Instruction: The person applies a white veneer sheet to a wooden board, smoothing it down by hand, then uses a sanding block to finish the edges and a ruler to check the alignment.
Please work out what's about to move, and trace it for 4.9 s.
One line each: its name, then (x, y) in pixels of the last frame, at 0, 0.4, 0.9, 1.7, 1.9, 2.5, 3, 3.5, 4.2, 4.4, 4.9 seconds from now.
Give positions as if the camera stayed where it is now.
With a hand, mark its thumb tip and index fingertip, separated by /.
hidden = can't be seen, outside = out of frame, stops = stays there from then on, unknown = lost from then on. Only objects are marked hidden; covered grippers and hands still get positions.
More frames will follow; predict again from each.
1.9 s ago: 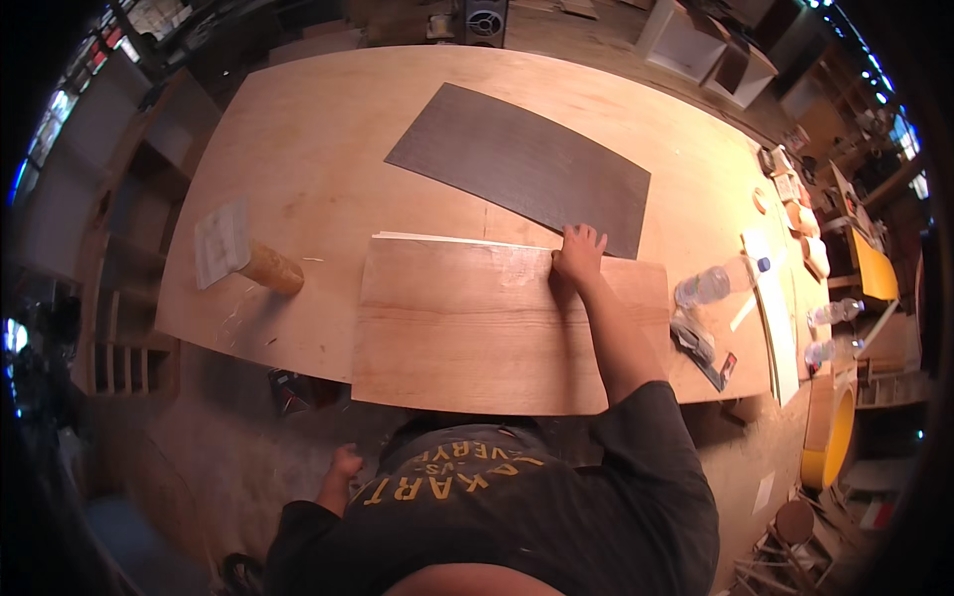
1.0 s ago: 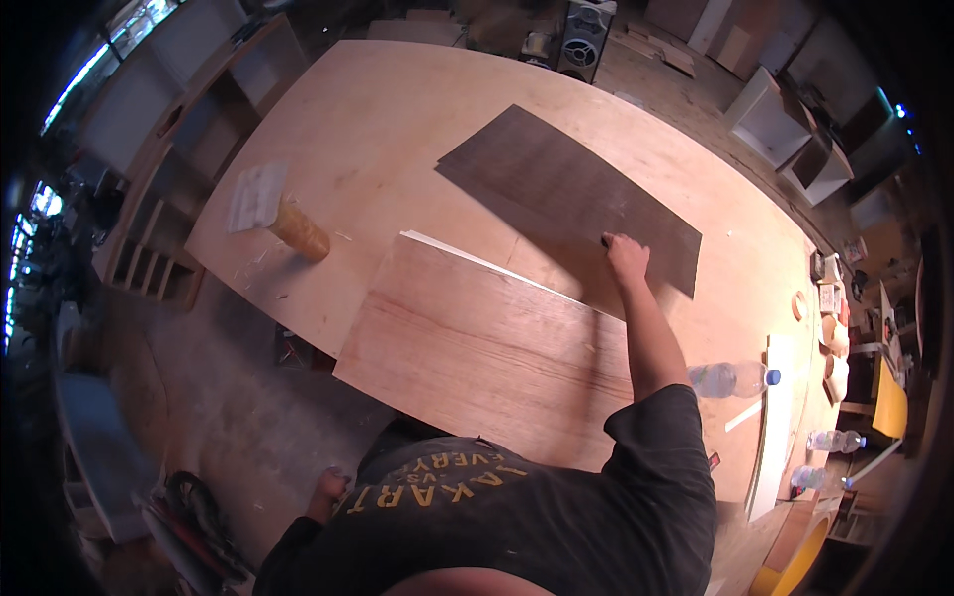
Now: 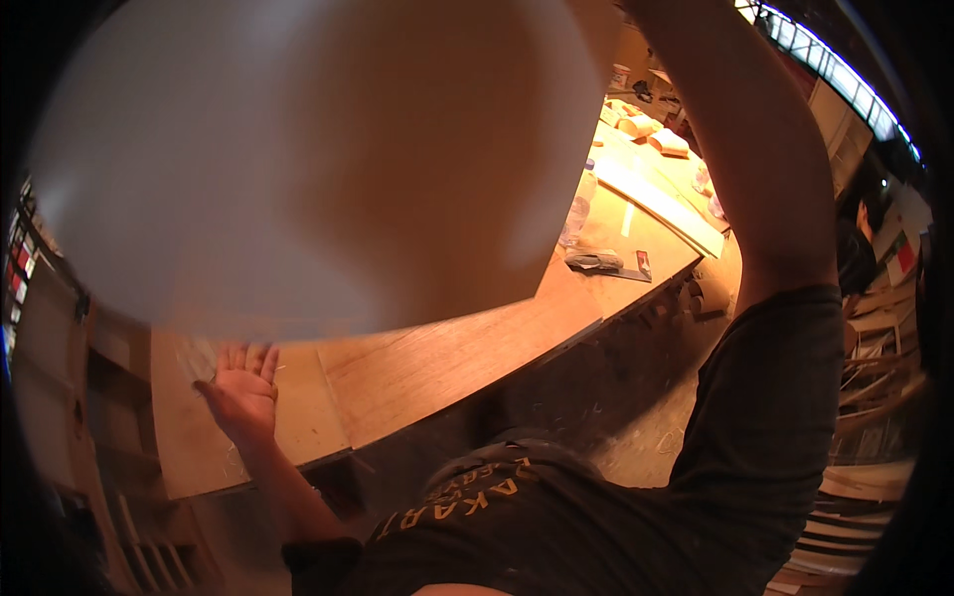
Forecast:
white veneer sheet with dark backing: (335, 164) (332, 236) (469, 245) (425, 223) (409, 228) (428, 249) (424, 258) (440, 254) (473, 281) (453, 295) (420, 215)
left hand: (222, 364)/(242, 329) (209, 451)/(208, 417) (266, 459)/(260, 428) (255, 449)/(247, 412) (255, 474)/(241, 424) (276, 477)/(260, 438) (283, 469)/(271, 433) (294, 456)/(289, 415) (283, 505)/(275, 465) (305, 503)/(292, 454) (264, 473)/(241, 392)
right hand: outside (450, 54)/(404, 43) (661, 108)/(611, 98) (623, 157)/(599, 108) (624, 161)/(606, 119) (646, 154)/(635, 157) (646, 167)/(638, 155) (653, 154)/(646, 145) (666, 167)/(658, 158) (648, 179)/(636, 149) (624, 168)/(625, 116)

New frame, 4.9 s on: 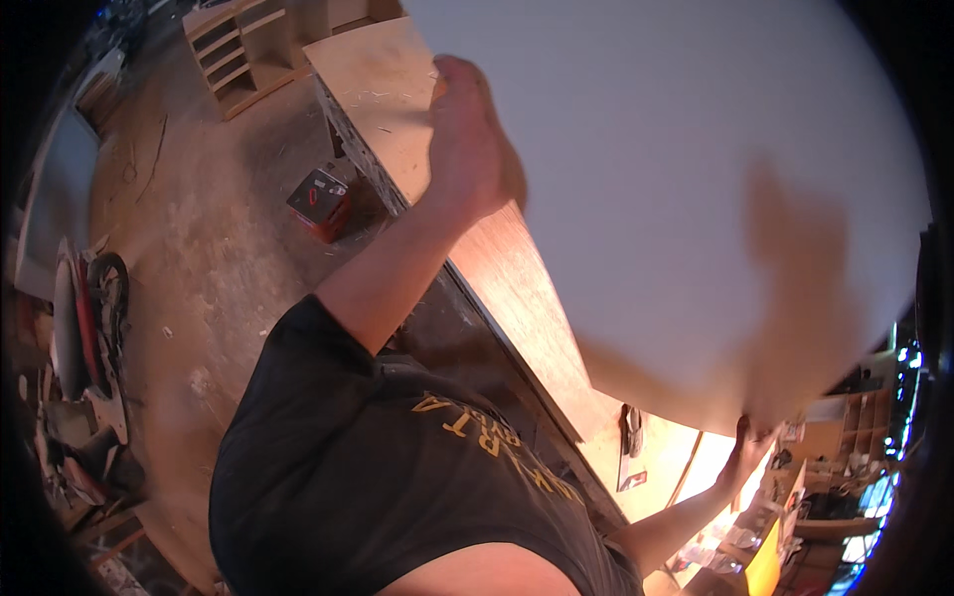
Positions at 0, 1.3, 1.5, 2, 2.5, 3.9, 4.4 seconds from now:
white veneer sheet with dark backing: (686, 194) (572, 273) (568, 282) (562, 278) stops
left hand: (424, 54)/(481, 49) (460, 249)/(462, 248) (451, 250)/(451, 249) (446, 243)/(440, 241) (446, 245)/(437, 239) stops
right hand: (749, 413)/(791, 406) (683, 320)/(702, 315) (673, 317)/(692, 313) (664, 307)/(685, 303) (661, 302)/(679, 299) (662, 295)/(681, 293) (664, 292)/(681, 291)

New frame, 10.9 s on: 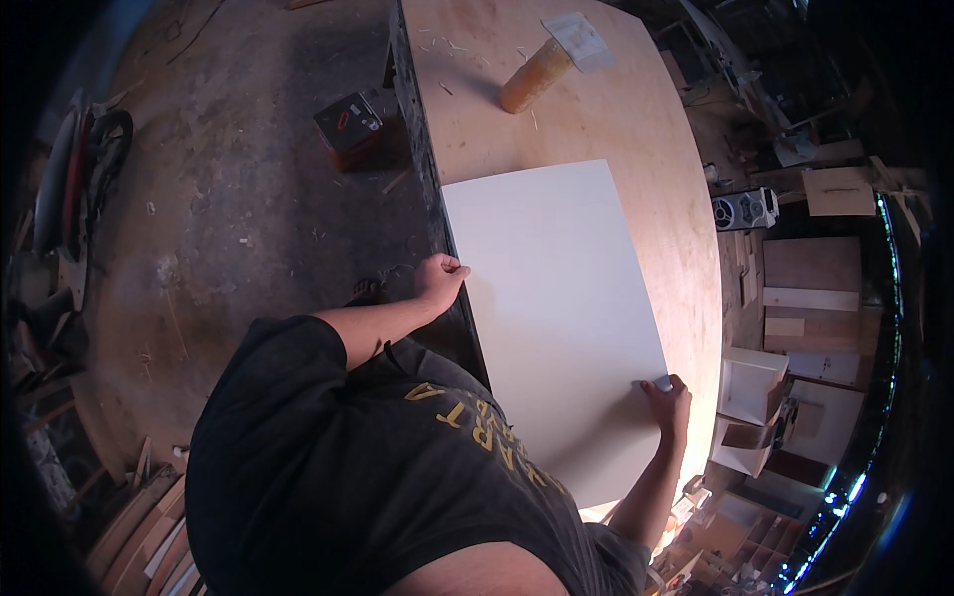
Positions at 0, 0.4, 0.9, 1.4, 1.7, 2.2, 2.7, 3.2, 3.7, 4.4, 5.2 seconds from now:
white veneer sheet with dark backing: (559, 325) (556, 322) (556, 318) (551, 313) (547, 312) (557, 324) (565, 343) (561, 343) (574, 356) (565, 344) (559, 329)
left hand: (468, 268)/(457, 267) (466, 267)/(452, 259) (447, 199)/(438, 183) (443, 202)/(439, 187) (443, 199)/(441, 178) (478, 379)/(495, 381) (479, 383)/(495, 389) (511, 481)/(526, 490) (521, 503)/(528, 504) (510, 489)/(521, 491) (474, 376)/(485, 382)
right hand: (647, 383)/(661, 385) (641, 380)/(656, 383) (637, 379)/(652, 381) (629, 379)/(646, 382) (627, 381)/(644, 373) (619, 372)/(637, 362) (617, 371)/(637, 359) (615, 368)/(631, 360) (614, 366)/(627, 363) (614, 366)/(629, 358) (614, 369)/(632, 358)

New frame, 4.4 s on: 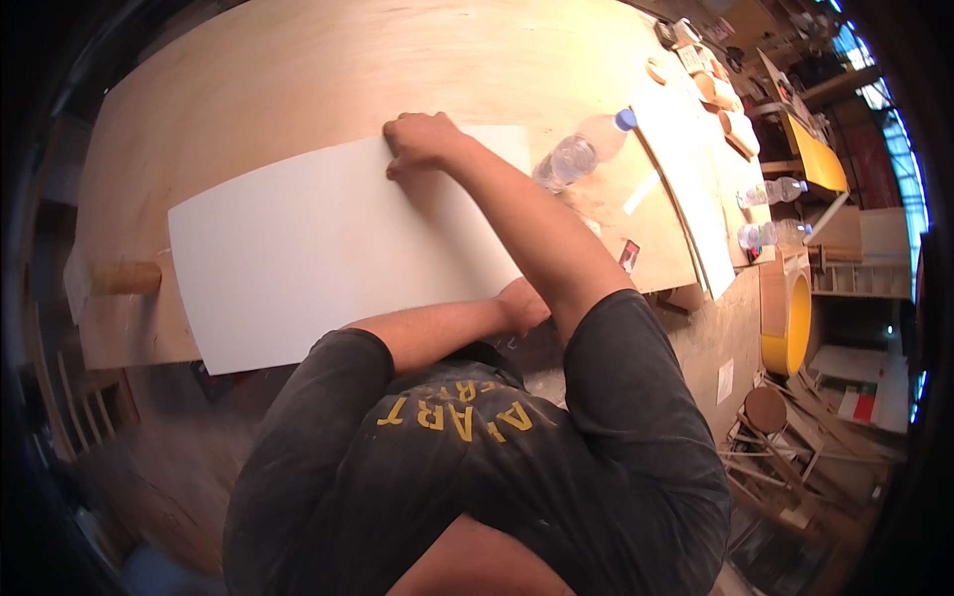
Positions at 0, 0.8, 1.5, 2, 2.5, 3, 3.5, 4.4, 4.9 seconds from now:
white veneer sheet with dark backing: (361, 238) (340, 247) (333, 263) (337, 253) (338, 252) (332, 261) (328, 263) stops
left hand: (550, 315)/(562, 299) (382, 351)/(389, 343) (239, 303)/(222, 296) (213, 280)/(211, 282) (216, 283)/(209, 283) (230, 354)/(216, 353) (229, 366)/(218, 354) stops
right hand: (397, 174)/(399, 141) (409, 165)/(409, 129) (416, 165)/(419, 136) (420, 168)/(423, 141) stops

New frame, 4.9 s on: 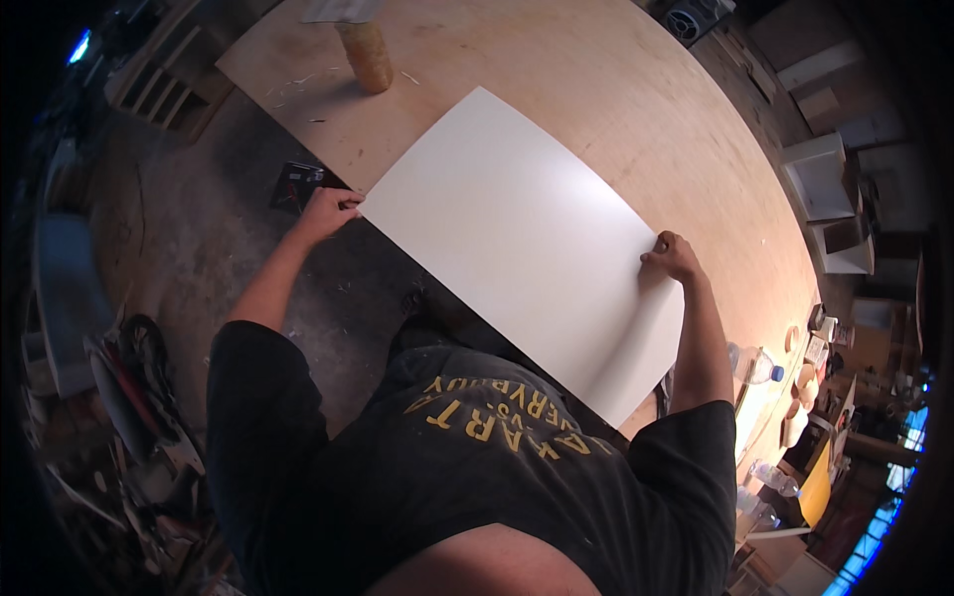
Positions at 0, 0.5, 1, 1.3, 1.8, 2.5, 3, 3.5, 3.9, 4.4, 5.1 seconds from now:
white veneer sheet with dark backing: (529, 246) (529, 243) (534, 246) (545, 259) (557, 270) (531, 252) (531, 245) (527, 248) (525, 250) (529, 254) (543, 260)
left hand: (357, 213)/(361, 196) (357, 213)/(361, 197) (363, 212)/(368, 197) (414, 258)/(430, 230) (536, 372)/(552, 367) (495, 189)/(491, 164) (447, 121)/(439, 115) (440, 129)/(431, 118) (361, 207)/(348, 201) (396, 226)/(379, 214) (379, 231)/(369, 212)
right hand: (645, 257)/(659, 248) (644, 256)/(659, 246) (643, 264)/(655, 248) (636, 252)/(650, 238) (635, 252)/(644, 251) (640, 261)/(655, 248) (641, 261)/(655, 252) (639, 262)/(653, 251) (640, 257)/(656, 245) (644, 260)/(658, 249) (625, 254)/(637, 252)

